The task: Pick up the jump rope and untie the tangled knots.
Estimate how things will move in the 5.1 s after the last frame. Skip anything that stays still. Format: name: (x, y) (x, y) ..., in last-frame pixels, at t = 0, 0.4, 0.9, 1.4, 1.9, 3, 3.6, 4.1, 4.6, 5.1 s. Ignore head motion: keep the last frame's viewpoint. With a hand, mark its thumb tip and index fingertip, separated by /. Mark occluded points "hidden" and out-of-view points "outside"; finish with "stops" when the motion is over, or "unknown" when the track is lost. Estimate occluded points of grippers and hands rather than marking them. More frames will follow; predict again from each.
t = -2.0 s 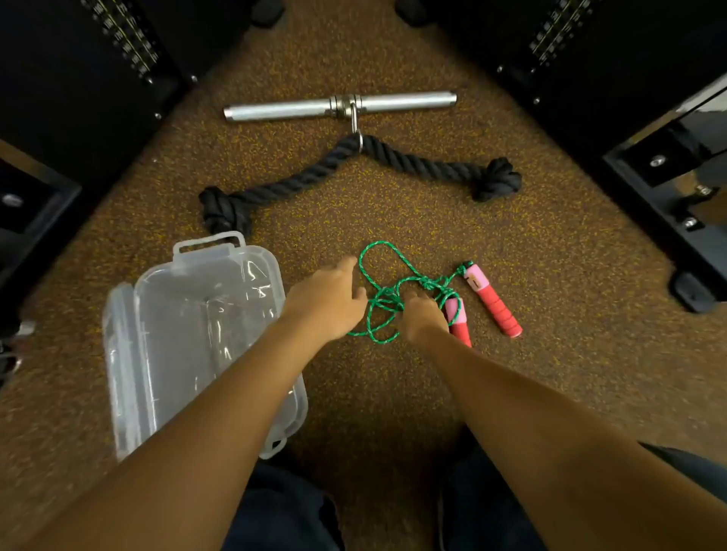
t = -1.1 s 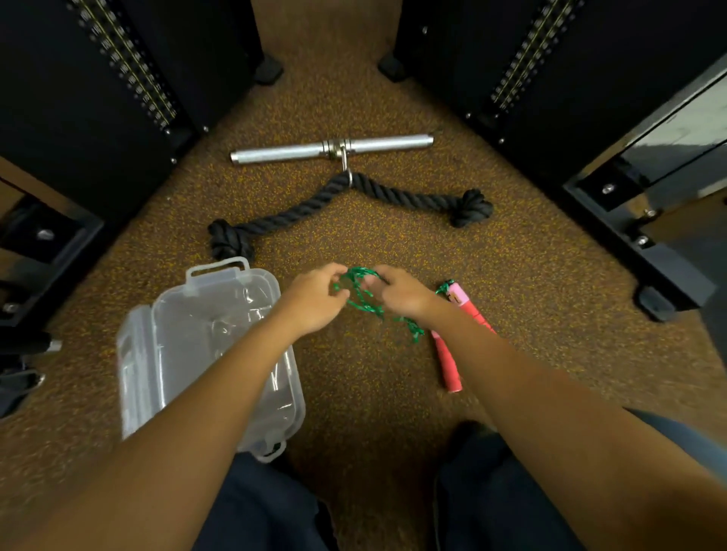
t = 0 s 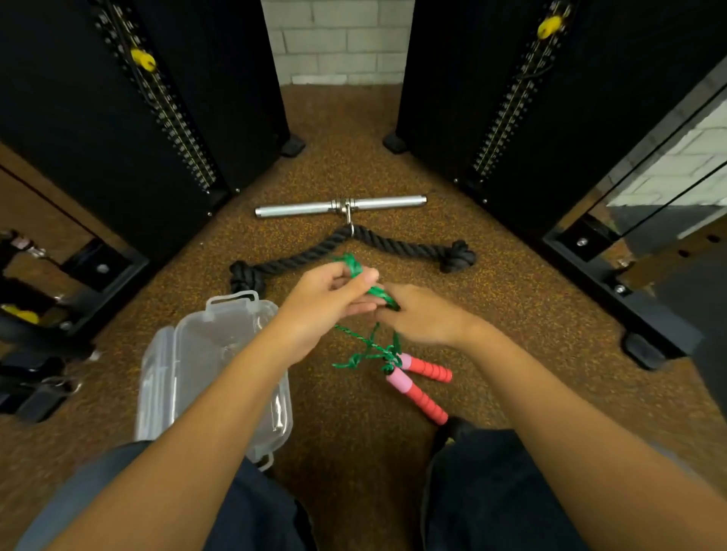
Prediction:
green jump rope with red and pink handles: (381, 341) (375, 314) (364, 316) (314, 315) (345, 302) (353, 316) (377, 316) (372, 326) (364, 315) (348, 288)
left hand: (375, 272)/(382, 272) (362, 315)/(354, 293) (341, 274)/(339, 295) (325, 242)/(326, 264) (287, 220)/(305, 234) (295, 208)/(323, 217) (343, 269)/(337, 264) (337, 262)/(328, 247) (322, 257)/(325, 239) (297, 220)/(321, 205)
right hand: (368, 311)/(366, 304) (366, 252)/(359, 275) (372, 246)/(376, 262) (379, 267)/(389, 249) (398, 252)/(397, 267) (320, 292)/(316, 292) (348, 265)/(350, 266) (332, 263)/(343, 250) (352, 247)/(353, 248) (326, 279)/(324, 273)

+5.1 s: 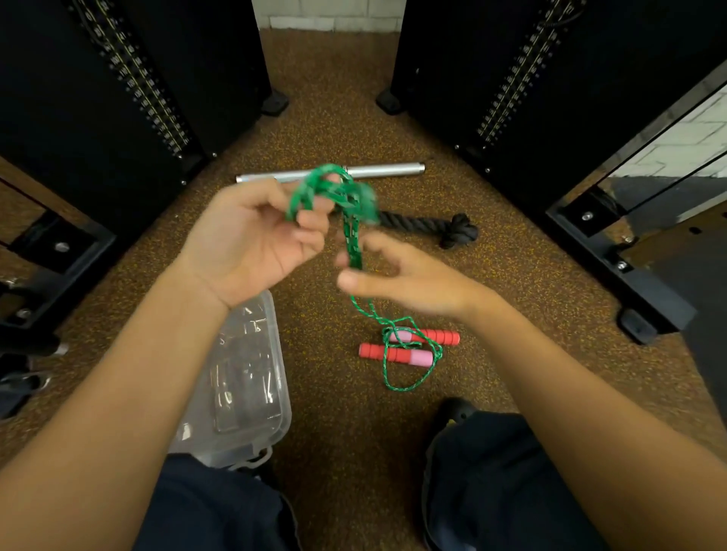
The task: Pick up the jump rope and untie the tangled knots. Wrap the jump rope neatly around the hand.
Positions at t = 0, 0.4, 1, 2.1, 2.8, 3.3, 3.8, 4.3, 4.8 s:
green jump rope with red and pink handles: (363, 284) (384, 268) (377, 295) (368, 293) (360, 310) (373, 300) (366, 305) (370, 315) (358, 313)
left hand: (305, 205)/(334, 186) (249, 160)/(292, 182) (383, 322)/(377, 351) (374, 357)/(368, 364) (353, 235)/(366, 256) (384, 320)/(372, 299) (350, 310)/(360, 288) (380, 297)/(378, 268) (372, 270)/(344, 317)
right hand: (336, 273)/(330, 262) (374, 263)/(386, 292) (438, 180)/(416, 198) (424, 172)/(403, 187) (352, 311)/(351, 330) (380, 243)/(379, 272) (377, 277)/(367, 262) (361, 276)/(363, 282) (376, 254)/(406, 265)

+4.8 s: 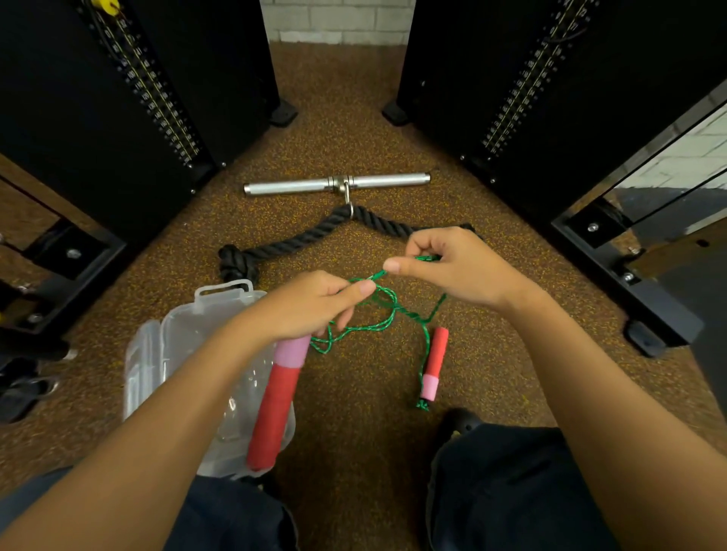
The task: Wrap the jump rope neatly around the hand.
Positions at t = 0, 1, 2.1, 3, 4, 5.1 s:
green jump rope with red and pink handles: (363, 324) (373, 312) (364, 335) (351, 329) (366, 328) (369, 314)
left hand: (379, 282)/(350, 328) (358, 230)/(395, 282) (382, 258)/(421, 337) (327, 211)/(366, 213) (351, 217)/(397, 235) (379, 231)/(362, 306)
right hand: (383, 265)/(412, 277) (376, 256)/(389, 284) (360, 295)/(378, 274) (324, 308)/(354, 323) (360, 239)/(374, 296) (364, 252)/(378, 255)

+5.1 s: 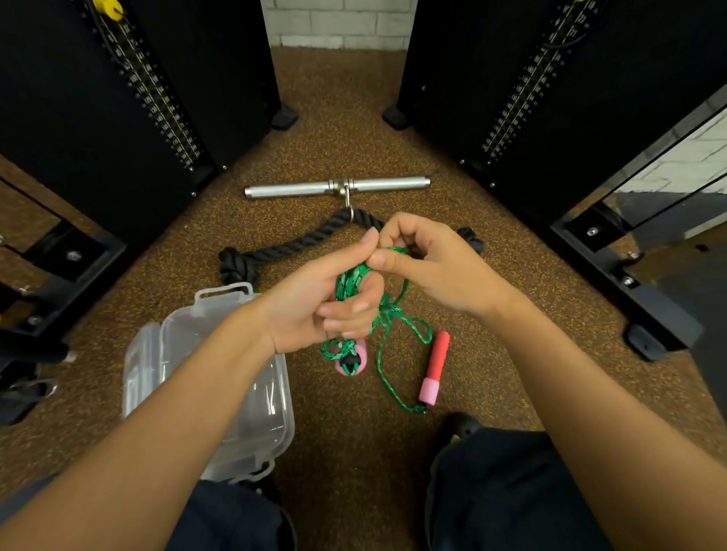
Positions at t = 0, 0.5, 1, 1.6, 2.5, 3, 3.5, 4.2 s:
green jump rope with red and pink handles: (369, 318) (344, 299) (364, 320) (355, 312) (355, 298) (350, 260) (364, 289) (344, 288)
left hand: (380, 236)/(362, 310) (307, 199)/(345, 193) (363, 236)/(377, 288) (369, 235)/(352, 300) (360, 239)/(367, 244) (240, 199)/(259, 209) (390, 271)/(375, 255) (355, 239)/(360, 271)
right hand: (364, 256)/(378, 259) (347, 287)/(360, 298) (348, 286)/(358, 283) (387, 313)/(382, 277) (345, 267)/(353, 283) (491, 236)/(466, 239) (393, 238)/(382, 259) (435, 250)/(433, 240)

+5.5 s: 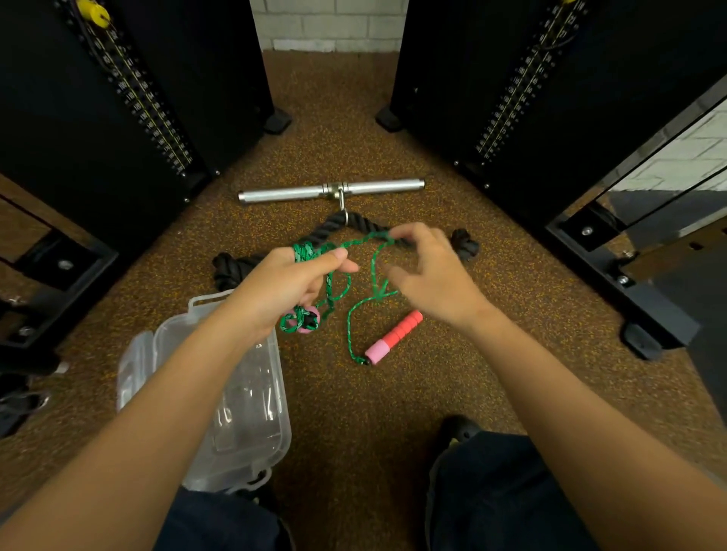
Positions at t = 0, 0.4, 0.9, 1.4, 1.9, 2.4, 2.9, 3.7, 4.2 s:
green jump rope with red and pink handles: (338, 293) (344, 317) (341, 298) (337, 315) (330, 325) (329, 337) (340, 329) (324, 294) (362, 327)
left hand: (348, 251)/(361, 283) (363, 266)/(327, 302) (306, 218)/(321, 268) (354, 260)/(337, 295) (359, 266)/(413, 279) (358, 268)/(419, 301) (377, 305)/(423, 278) (343, 233)/(339, 191) (372, 252)/(419, 291)
right hand: (380, 260)/(385, 226) (343, 286)/(351, 261) (445, 227)/(451, 232) (353, 283)/(340, 257) (353, 298)/(319, 283) (351, 304)/(328, 291) (365, 284)/(357, 291) (332, 307)/(342, 311) (363, 258)/(385, 271)

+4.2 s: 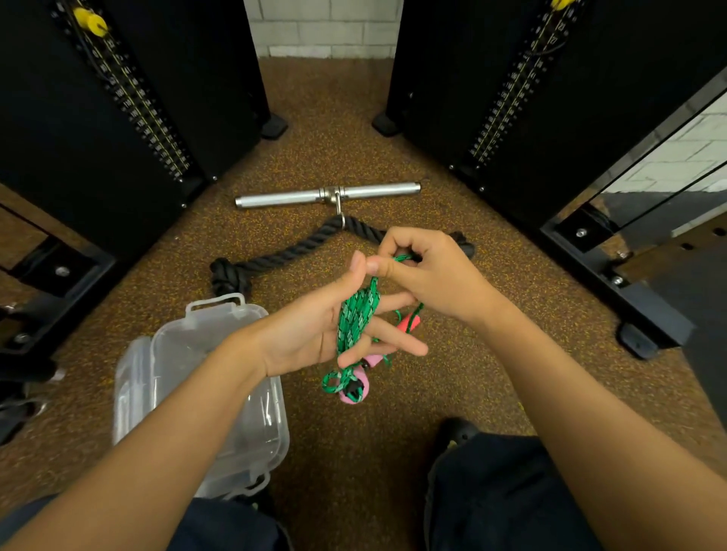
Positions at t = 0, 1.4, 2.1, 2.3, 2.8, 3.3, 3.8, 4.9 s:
green jump rope with red and pink handles: (358, 329) (348, 330) (331, 305) (343, 318) (337, 309) (313, 278) (345, 316) (338, 328)
left hand: (366, 255)/(414, 294) (365, 265)/(413, 274) (351, 254)/(366, 245) (355, 253)/(370, 316) (352, 255)/(376, 290) (315, 240)/(319, 210) (363, 249)/(376, 322) (347, 249)/(364, 326)
right hand: (358, 261)/(380, 274) (368, 264)/(365, 269) (335, 289)/(340, 291) (350, 268)/(358, 268) (372, 279)/(338, 268) (334, 313)/(324, 312) (340, 287)/(369, 270) (333, 296)/(337, 298)

